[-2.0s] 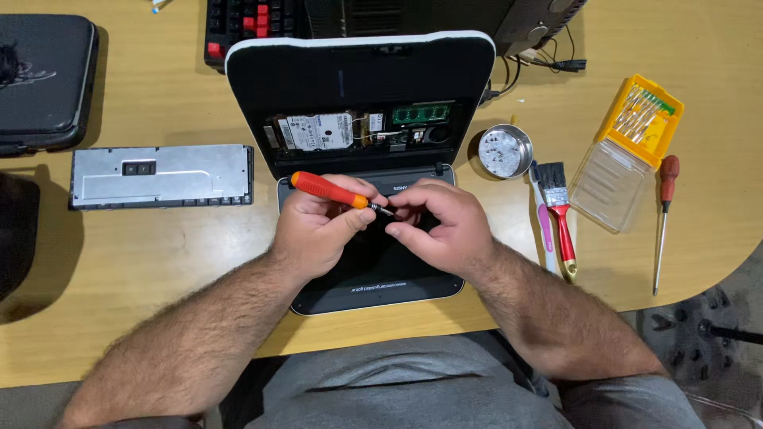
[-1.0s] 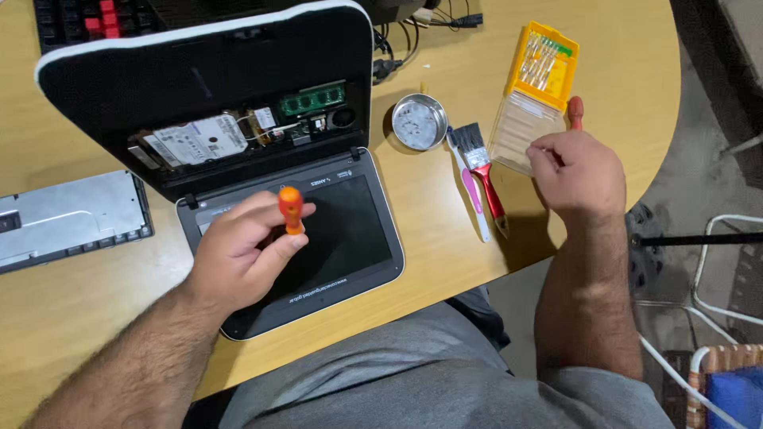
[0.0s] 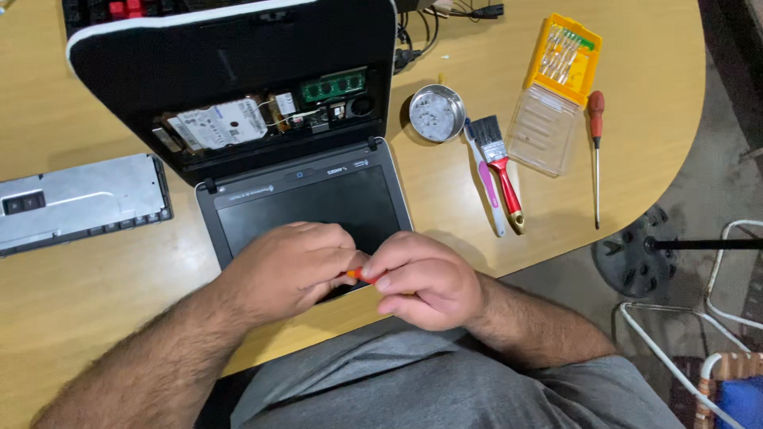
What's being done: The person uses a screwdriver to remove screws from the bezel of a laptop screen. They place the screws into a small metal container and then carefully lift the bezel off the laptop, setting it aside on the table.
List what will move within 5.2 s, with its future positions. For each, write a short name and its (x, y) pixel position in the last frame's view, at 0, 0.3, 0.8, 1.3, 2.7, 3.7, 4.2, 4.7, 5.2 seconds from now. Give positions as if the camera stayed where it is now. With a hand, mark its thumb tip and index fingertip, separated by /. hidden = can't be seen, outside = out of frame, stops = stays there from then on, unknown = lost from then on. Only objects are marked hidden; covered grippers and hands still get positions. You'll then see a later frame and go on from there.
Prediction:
red and orange screwdriver: (358, 275) (409, 257) (433, 260) (431, 263) (430, 262) (431, 261) (432, 262) (425, 266) (434, 264)
left hand: (359, 279)/(358, 270) (362, 288)/(365, 243) (332, 287)/(333, 258) (335, 287)/(333, 255) (334, 287)/(332, 258) (334, 287)/(332, 256) (381, 275)/(388, 251) (438, 281)/(425, 261) (359, 224)/(353, 223)
right hand: (379, 305)/(375, 288) (426, 272)/(431, 249) (440, 265)/(447, 252) (436, 271)/(438, 260) (440, 273)/(438, 263) (445, 272)/(430, 273) (438, 295)/(439, 271) (429, 306)/(431, 272) (427, 283)/(442, 273)

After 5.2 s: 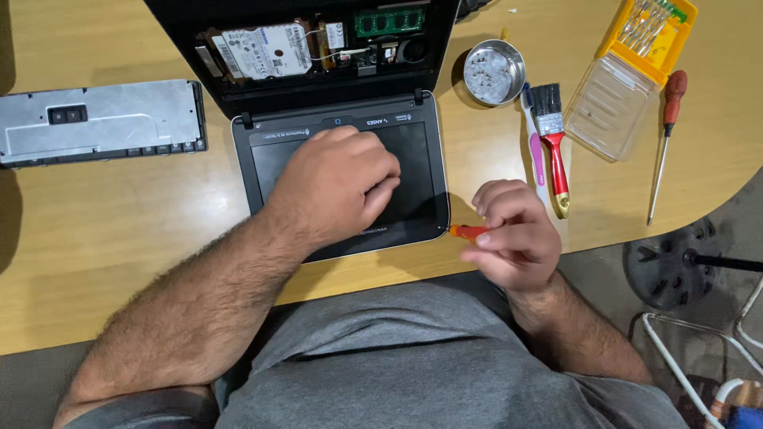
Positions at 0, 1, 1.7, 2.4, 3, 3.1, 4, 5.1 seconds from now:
red and orange screwdriver: (470, 232) (461, 230) (463, 226) (460, 227) (475, 223) (460, 223) (378, 156) (383, 167)
tiny screw: hidden hidden hidden hidden (433, 226) (434, 221) (445, 181) hidden
left hand: (395, 181)/(389, 179) (407, 211)/(401, 204) (400, 233)/(403, 218) (397, 238)/(399, 219) (421, 241)/(431, 204) (434, 248)/(435, 214) (398, 167)/(399, 143) (396, 177)/(400, 167)
right hand: (459, 251)/(477, 243) (479, 239)/(463, 230) (480, 239)/(468, 226) (468, 239)/(463, 223) (481, 230)/(492, 214) (459, 229)/(470, 216) (439, 196)/(446, 170) (629, 117)/(625, 115)

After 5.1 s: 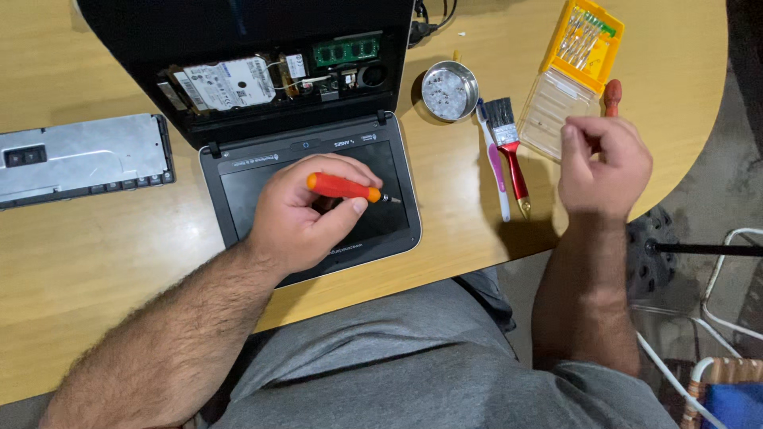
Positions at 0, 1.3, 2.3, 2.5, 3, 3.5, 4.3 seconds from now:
red and orange screwdriver: (351, 189) (202, 138) (199, 151) (191, 155) (205, 156) hidden hidden
left hand: (364, 197)/(367, 188) (180, 193)/(182, 172) (198, 196)/(195, 169) (198, 193)/(191, 164) (203, 168)/(201, 146) (212, 161)/(214, 144) (204, 160)/(184, 101)
right hand: (570, 127)/(567, 127) (207, 143)/(204, 113) (198, 156)/(186, 136) (191, 157)/(172, 140) (183, 158)/(172, 142) (188, 149)/(151, 151) (198, 148)/(158, 139)

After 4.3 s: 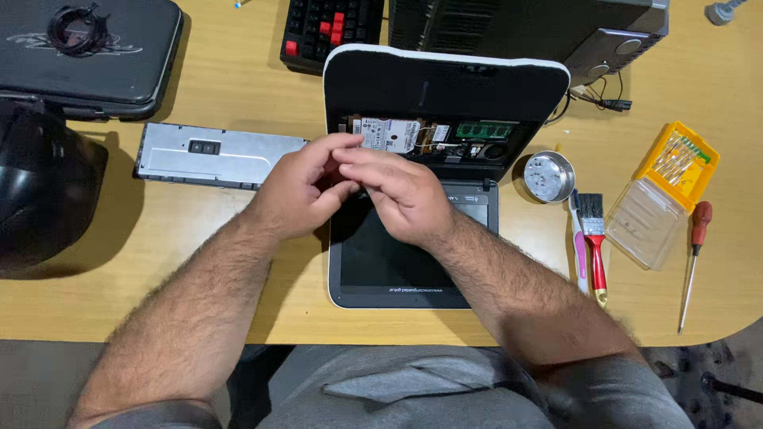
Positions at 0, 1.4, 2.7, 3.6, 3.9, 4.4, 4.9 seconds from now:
left hand: (353, 186)/(359, 140) (367, 188)/(365, 167) (353, 183)/(358, 175) (333, 170)/(334, 166) (325, 164)/(333, 161) (325, 174)/(336, 165) (327, 180)/(338, 165)
right hand: (364, 178)/(340, 165) (356, 183)/(365, 171) (367, 179)/(355, 166) (356, 182)/(353, 161) (372, 169)/(372, 149) (365, 172)/(363, 153) (363, 174)/(359, 156)

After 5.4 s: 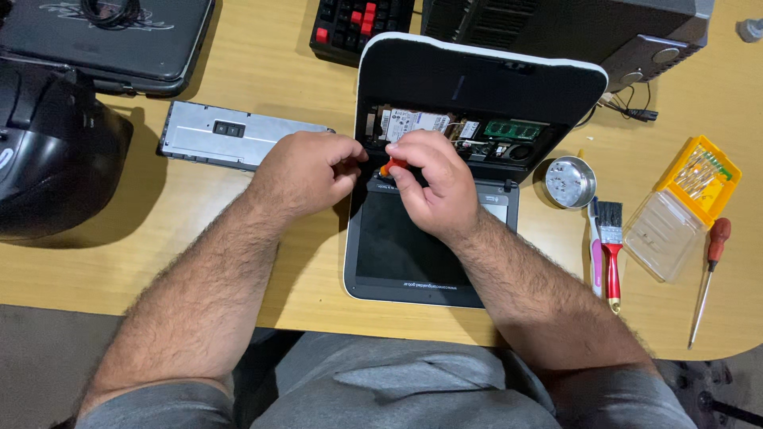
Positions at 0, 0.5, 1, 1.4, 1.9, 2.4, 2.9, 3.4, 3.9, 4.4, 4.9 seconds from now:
red and orange screwdriver: (393, 166) (393, 165) (388, 172) (383, 171) (391, 169) (384, 178) (373, 162) (370, 159) (368, 160) (374, 163) (396, 177)
left hand: (351, 172)/(362, 158) (351, 175)/(361, 159) (353, 177)/(362, 160) (353, 177)/(361, 160) (357, 153)/(362, 146) (391, 186)/(385, 168) (385, 176)/(382, 161) (382, 171)/(379, 149) (382, 174)/(379, 152) (380, 174)/(382, 156) (402, 188)/(410, 175)
right hand: (393, 165)/(387, 146) (395, 164)/(387, 146) (384, 183)/(379, 155) (386, 177)/(384, 158) (395, 164)/(384, 149) (390, 183)/(382, 170) (430, 182)/(435, 147) (414, 194)/(412, 175) (420, 183)/(412, 187) (498, 198)/(486, 199) (490, 218)/(475, 224)

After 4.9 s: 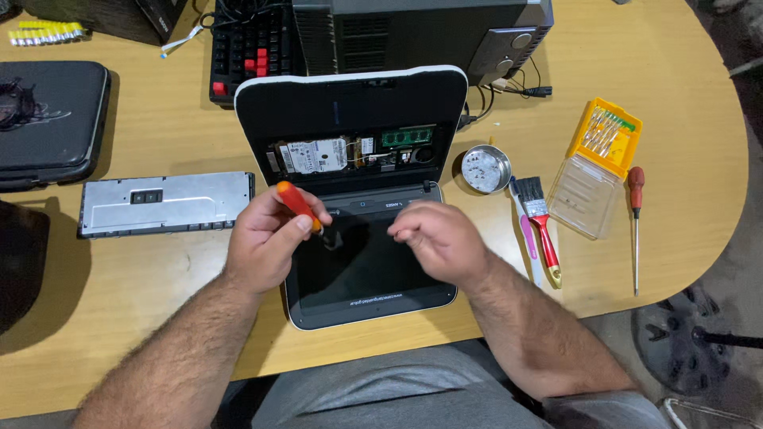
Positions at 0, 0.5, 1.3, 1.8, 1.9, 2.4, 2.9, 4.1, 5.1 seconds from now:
red and orange screwdriver: (303, 210) (317, 222) (322, 229) (326, 258) (317, 259) (294, 318) (295, 322) hidden hidden
left hand: (309, 219)/(317, 204) (321, 232)/(331, 216) (330, 241)/(334, 223) (328, 271)/(329, 257) (318, 282)/(318, 256) (294, 259)/(297, 255) (293, 268)/(298, 260) (298, 335)/(297, 334) (311, 333)/(285, 326)
right hand: (399, 227)/(391, 234) (459, 203)/(453, 205) (513, 168)/(513, 161) (324, 270)/(317, 247) (313, 275)/(308, 249) (300, 324)/(288, 312) (302, 327)/(287, 318) (292, 337)/(261, 356) (284, 360)/(264, 360)

